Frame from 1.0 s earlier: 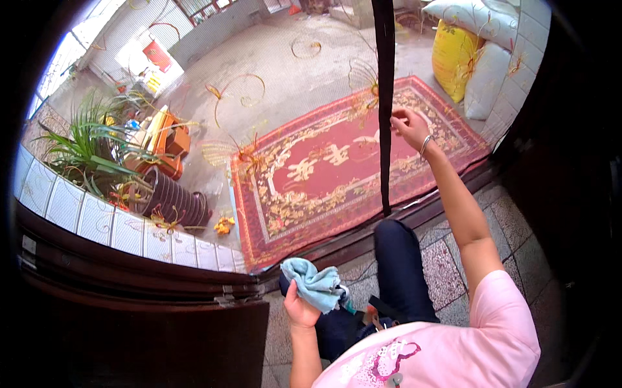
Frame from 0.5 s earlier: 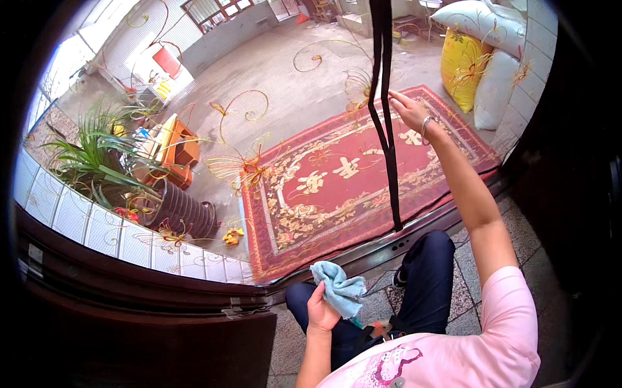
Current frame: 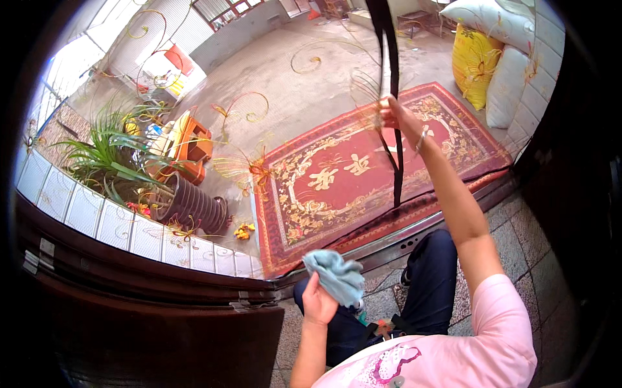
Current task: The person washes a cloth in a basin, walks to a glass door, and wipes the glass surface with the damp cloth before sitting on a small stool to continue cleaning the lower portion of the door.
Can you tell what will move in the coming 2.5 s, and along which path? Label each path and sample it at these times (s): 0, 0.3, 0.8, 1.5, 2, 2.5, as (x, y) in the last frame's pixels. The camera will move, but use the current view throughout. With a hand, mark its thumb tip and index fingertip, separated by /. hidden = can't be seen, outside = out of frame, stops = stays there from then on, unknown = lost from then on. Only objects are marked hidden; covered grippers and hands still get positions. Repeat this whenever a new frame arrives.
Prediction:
light blue cloth: (336, 275) (299, 165) (161, 191) (115, 201) (216, 176) (223, 228)
mesh door curtain with black edge strip: (383, 126) (421, 141) (424, 152) (426, 150) (449, 150) (462, 145)
left hand: (313, 272)/(325, 259) (337, 185)/(329, 164) (186, 164)/(172, 162) (125, 171)/(120, 176) (231, 184)/(222, 171) (242, 219)/(232, 218)
right hand: (388, 101)/(382, 108) (417, 146)/(412, 144) (418, 165)/(418, 171) (423, 161)/(422, 167) (450, 150)/(444, 150) (462, 140)/(456, 138)

